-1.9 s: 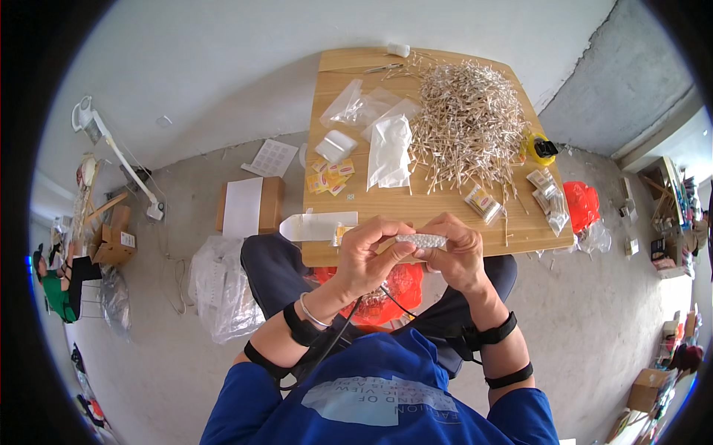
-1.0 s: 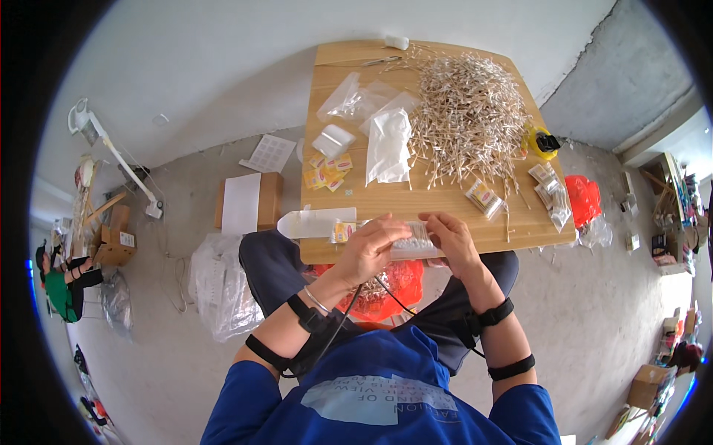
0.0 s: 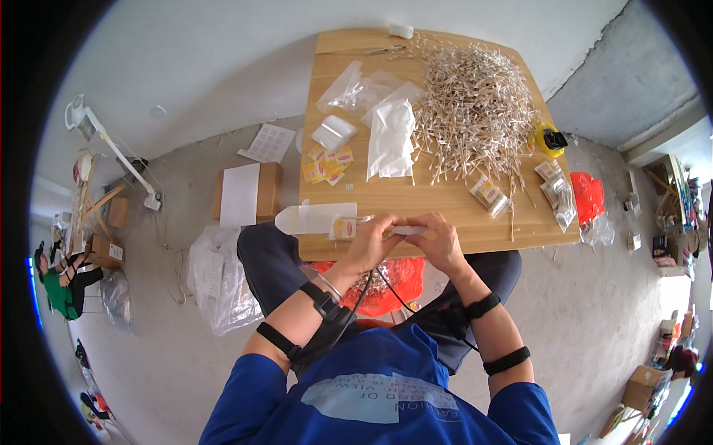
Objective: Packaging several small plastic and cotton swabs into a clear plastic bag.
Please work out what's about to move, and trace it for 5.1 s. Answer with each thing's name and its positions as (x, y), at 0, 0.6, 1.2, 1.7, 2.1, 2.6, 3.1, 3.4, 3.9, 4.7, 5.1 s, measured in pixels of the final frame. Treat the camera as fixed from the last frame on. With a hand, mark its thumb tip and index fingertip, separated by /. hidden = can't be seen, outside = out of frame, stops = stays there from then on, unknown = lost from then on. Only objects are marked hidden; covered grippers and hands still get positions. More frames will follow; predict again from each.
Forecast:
left hand: (400, 234)/(402, 219) (400, 235)/(397, 226) (399, 237)/(400, 227) (402, 232)/(398, 225) (406, 233)/(403, 223) (404, 223)/(403, 223) (394, 221)/(401, 220) (395, 219)/(404, 214) (396, 225)/(402, 220) (395, 234)/(404, 222) (396, 228)/(401, 217)
right hand: (408, 237)/(410, 218) (404, 237)/(406, 225) (406, 242)/(406, 229) (409, 231)/(409, 225) (410, 226)/(412, 223) (411, 225)/(413, 221) (409, 223)/(411, 223) (411, 221)/(410, 226) (418, 228)/(415, 223) stops

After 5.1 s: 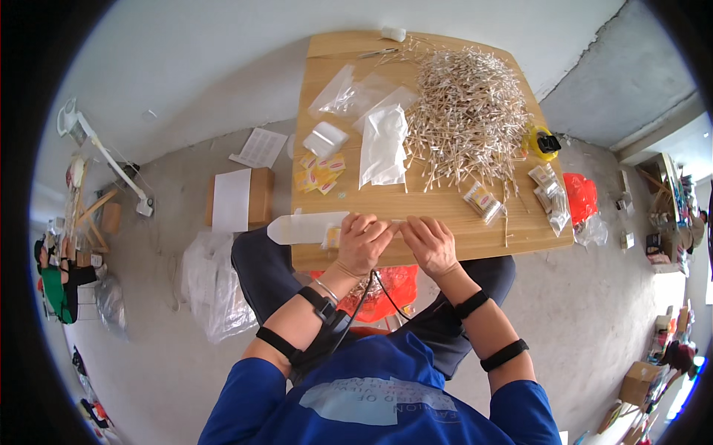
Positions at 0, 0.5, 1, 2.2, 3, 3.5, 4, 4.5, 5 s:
small clear pack of cotton swabs: (397, 227) (394, 228) (396, 226) (396, 222) (406, 228) (405, 236) (423, 253) (426, 267) (428, 269)
left hand: (390, 237)/(395, 226) (388, 235)/(393, 226) (393, 230)/(393, 222) (389, 215)/(393, 218) (385, 244)/(404, 218) (404, 250)/(402, 232) (410, 263)/(407, 244) (417, 275)/(413, 259) (421, 276)/(416, 262)
right hand: (410, 241)/(406, 225) (408, 240)/(403, 224) (403, 231)/(402, 224) (405, 218)/(405, 220) (418, 208)/(414, 211) (411, 255)/(411, 220) (416, 265)/(416, 243) (419, 281)/(421, 256) (417, 294)/(419, 258)

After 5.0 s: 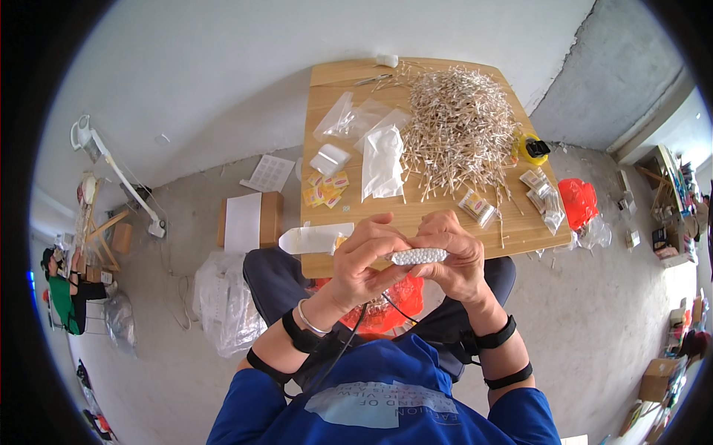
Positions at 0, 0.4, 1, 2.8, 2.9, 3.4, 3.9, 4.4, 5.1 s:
small clear pack of cotton swabs: (419, 256) (414, 252) (407, 241) (331, 243) (337, 246) (353, 245) (344, 210) (324, 90) (346, 80)
small clear pack of cotton swabs with yellow label: (477, 208) (477, 208) (477, 208) (388, 222) (387, 222) (390, 222) (356, 207) (330, 87) (353, 78)
small clear pack of cotton swabs with yellow label: (341, 243) (341, 243) (341, 243) (341, 243) (341, 243) (352, 248) (337, 208) (319, 87) (339, 80)
left hand: (414, 265)/(407, 249) (404, 237)/(406, 230) (415, 254)/(413, 238) (328, 248)/(327, 246) (335, 255)/(331, 254) (356, 265)/(352, 238) (358, 220)/(357, 202) (326, 84)/(324, 92) (330, 82)/(324, 89)
right hand: (410, 278)/(410, 246) (424, 227)/(407, 229) (415, 230)/(405, 235) (384, 237)/(407, 219) (383, 236)/(406, 217) (396, 224)/(397, 217) (357, 214)/(363, 197) (397, 223)/(402, 213) (395, 230)/(397, 217)

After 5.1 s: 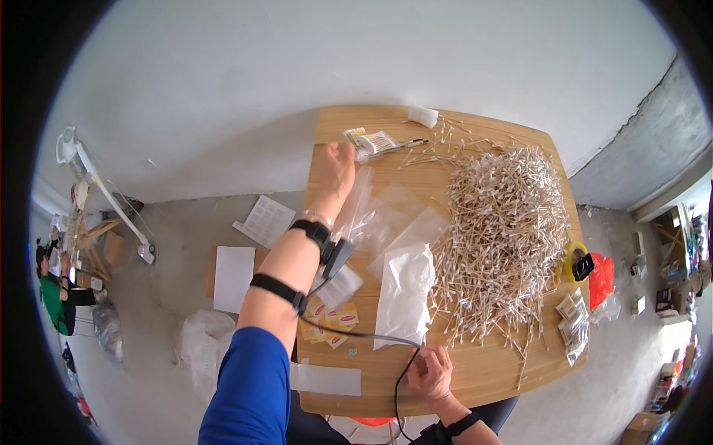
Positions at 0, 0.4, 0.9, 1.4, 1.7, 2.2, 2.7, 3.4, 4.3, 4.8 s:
bunch of large clear plastic bags: (377, 219) (391, 221) (370, 193) (232, 243) (193, 301) (198, 289) (196, 297) (217, 284) (226, 292) (228, 371)
left hand: (348, 142)/(339, 145) (392, 231)/(377, 198) (360, 190)/(363, 187) (187, 233)/(189, 227) (173, 296)/(177, 292) (178, 275)/(182, 259) (199, 309)/(197, 307) (222, 287)/(216, 289) (233, 293)/(232, 292) (234, 379)/(230, 371)
right hand: (413, 364)/(417, 353) (416, 357)/(420, 348) (419, 354)/(421, 348) (429, 345)/(428, 342) (433, 345)/(433, 342) (431, 345)/(434, 338) (441, 348)/(443, 340) (457, 351)/(462, 343) (460, 353)/(468, 342) (462, 335)/(468, 325)

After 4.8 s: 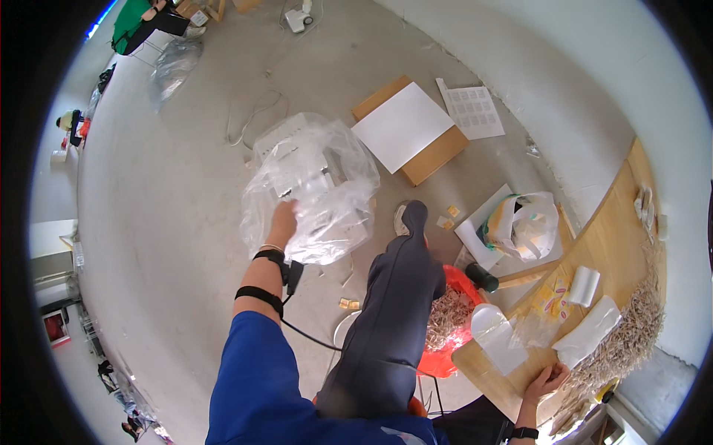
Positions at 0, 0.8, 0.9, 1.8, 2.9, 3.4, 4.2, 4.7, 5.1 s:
bunch of large clear plastic bags: (317, 214) (323, 196) stops
flat white plastic packet: (588, 332) (588, 332) (588, 332) (626, 362) (607, 408) (599, 398) stops
pile of loose cotton swabs: (626, 339) (626, 339) (626, 339) (626, 339) (626, 339) (621, 347) (621, 339) (609, 328) (613, 335)
left hand: (294, 213)/(297, 202) (312, 208)/(308, 199) (377, 202)/(375, 185) (499, 360)/(524, 353) (496, 350)/(519, 343) (496, 355)/(519, 347) stops
right hand: (550, 367)/(557, 364) (537, 356)/(545, 353) (544, 356)/(556, 355) (609, 364)/(613, 361) (588, 408)/(601, 405) (590, 366)/(601, 372) (621, 301)/(634, 293) (627, 274)/(632, 270) (596, 315)/(598, 304)

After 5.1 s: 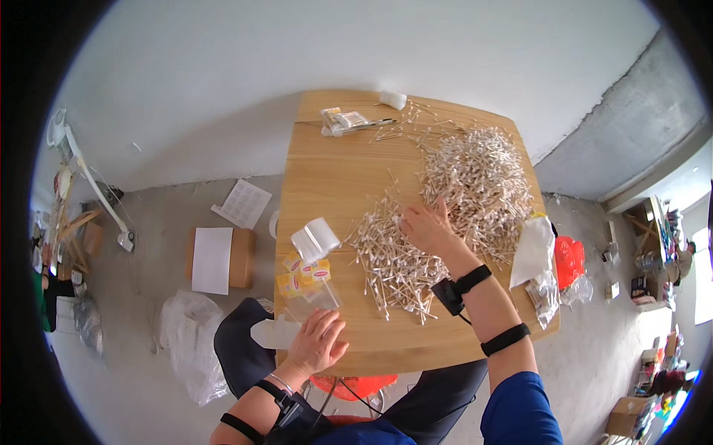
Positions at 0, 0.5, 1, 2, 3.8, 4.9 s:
single small clear plastic bag: (313, 300) (313, 300) (313, 300) (323, 296) (458, 300) (345, 328)
left hand: (345, 344)/(342, 324) (349, 339)/(345, 319) (352, 340)/(347, 320) (352, 335)/(350, 324) (396, 354)/(388, 317) (340, 332)/(337, 328)
right hand: (402, 224)/(403, 213) (398, 285)/(393, 261) (336, 248)/(328, 228) (348, 283)/(355, 277) (475, 298)/(456, 276) (353, 314)/(348, 315)

